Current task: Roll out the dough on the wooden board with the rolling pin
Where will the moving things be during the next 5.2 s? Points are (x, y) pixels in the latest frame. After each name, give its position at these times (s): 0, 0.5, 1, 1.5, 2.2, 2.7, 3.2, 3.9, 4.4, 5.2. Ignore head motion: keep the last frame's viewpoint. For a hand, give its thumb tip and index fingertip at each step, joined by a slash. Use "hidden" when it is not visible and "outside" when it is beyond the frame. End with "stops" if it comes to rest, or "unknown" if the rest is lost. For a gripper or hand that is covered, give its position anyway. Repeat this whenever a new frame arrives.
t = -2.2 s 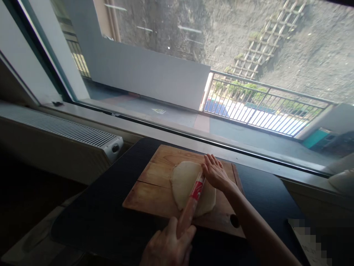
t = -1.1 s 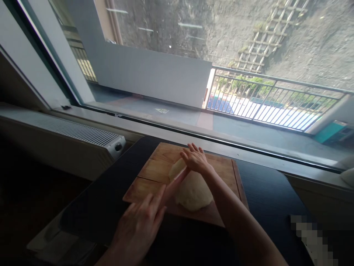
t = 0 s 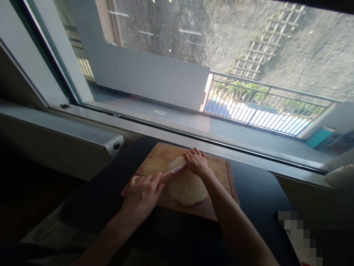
wooden rolling pin: (167, 175) (173, 175) (176, 178) (178, 176) (177, 178) (177, 176) (172, 174) (179, 170) (223, 185) (223, 182)
left hand: (161, 184)/(163, 175) (154, 176)/(161, 167) (161, 175)/(169, 167) (167, 170)/(175, 165) (168, 177)/(177, 170) (168, 176)/(177, 169) (167, 177)/(176, 168) (174, 171)/(177, 166) unknown
right hand: (187, 156)/(187, 155) (199, 164)/(198, 162) (196, 193)/(201, 176) (190, 200)/(199, 181) (192, 200)/(202, 182) (194, 193)/(202, 176) (195, 159)/(198, 154) (193, 171)/(189, 165) (209, 171)/(206, 169) (200, 170)/(205, 163)

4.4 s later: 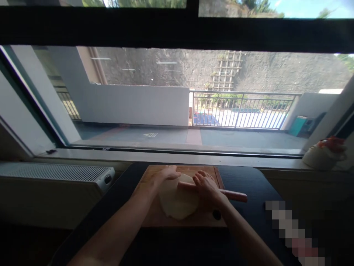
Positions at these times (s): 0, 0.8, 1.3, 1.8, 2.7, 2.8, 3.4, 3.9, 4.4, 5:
wooden rolling pin: (212, 191) (212, 188) (231, 191) (207, 185) (203, 179) (204, 183) (204, 185) (220, 188) (218, 196) (221, 186)
right hand: (196, 181)/(195, 180) (189, 182)/(194, 175) (213, 184)/(210, 177) (186, 178)/(188, 176) (181, 175)/(184, 174) (180, 180)/(182, 176) (179, 186)/(183, 179) (184, 182)/(187, 176) (176, 185)/(180, 175) (185, 173)/(187, 168)

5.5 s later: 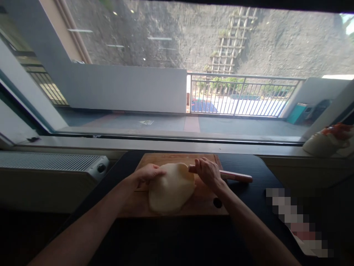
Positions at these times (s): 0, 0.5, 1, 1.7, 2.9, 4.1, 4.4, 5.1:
wooden rolling pin: (220, 174) (215, 182) (215, 181) (219, 175) (214, 170) (213, 181) (215, 173) (206, 173)
right hand: (198, 162)/(199, 168) (181, 173)/(183, 164) (181, 172)/(184, 164) (194, 162)/(196, 167) (184, 158)/(187, 156) (179, 178)/(183, 166) (189, 161)/(191, 161) (179, 165)/(180, 163)

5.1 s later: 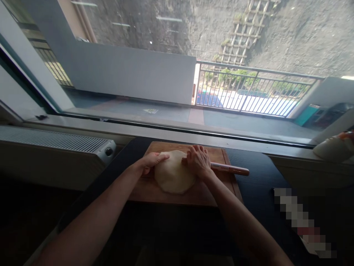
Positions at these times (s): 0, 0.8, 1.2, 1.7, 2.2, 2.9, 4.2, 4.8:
wooden rolling pin: (215, 166) (209, 162) (210, 164) (246, 176) (217, 166) (214, 173) (212, 164) (213, 166)
flat round dough: (178, 175) (175, 174) (175, 172) (184, 154) (181, 163) (179, 173) stops
right hand: (188, 156)/(188, 154) (182, 152)/(185, 149) (182, 158)/(184, 153) (222, 147)/(220, 144) (186, 150)/(188, 148) (179, 161)/(181, 153) (178, 154)/(181, 150) (180, 151)/(185, 145)

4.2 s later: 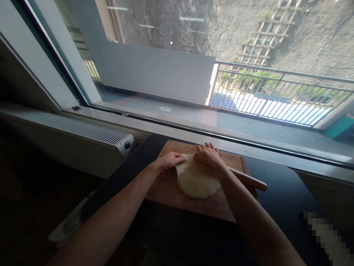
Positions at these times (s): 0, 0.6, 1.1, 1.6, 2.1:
wooden rolling pin: (230, 172) (232, 174) (247, 193) (248, 200) (235, 171)
flat round dough: (198, 177) (198, 177) (199, 176) (198, 172) (193, 170)
left hand: (188, 161)/(187, 164) (189, 161)/(186, 164) (208, 162)/(201, 160) (194, 163)/(190, 163) (192, 159)/(188, 161)
right hand: (195, 155)/(197, 151) (197, 153)/(201, 147) (237, 178)/(235, 184) (243, 181)/(239, 187) (211, 162)/(211, 163)

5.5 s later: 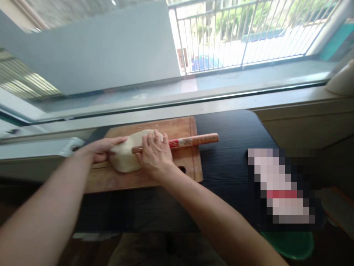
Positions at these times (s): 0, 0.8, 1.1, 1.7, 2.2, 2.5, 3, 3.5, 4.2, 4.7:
wooden rolling pin: (176, 143) (164, 134) (153, 151) (186, 140) (163, 143) (168, 134) (171, 134) (166, 134) (156, 151) (165, 152)
flat round dough: (136, 151) (127, 155) (127, 155) (127, 153) (136, 159) (138, 157) (137, 158) (135, 158) (131, 158) (126, 158)
left hand: (128, 141)/(130, 147) (114, 146)/(121, 147) (114, 134)/(121, 139) (108, 140)/(120, 144) (122, 141)/(121, 145) (122, 144)/(123, 146) (121, 145)/(122, 147) (120, 144)/(122, 147) (122, 133)/(125, 138) (112, 145)/(115, 147)
right hand: (133, 149)/(144, 134) (132, 129)/(139, 126) (128, 165)/(127, 148) (165, 128)/(172, 134) (128, 136)/(136, 130) (134, 123)/(143, 121) (137, 121)/(146, 122) (132, 125)/(142, 124) (131, 161)/(132, 146) (136, 148)/(139, 141)

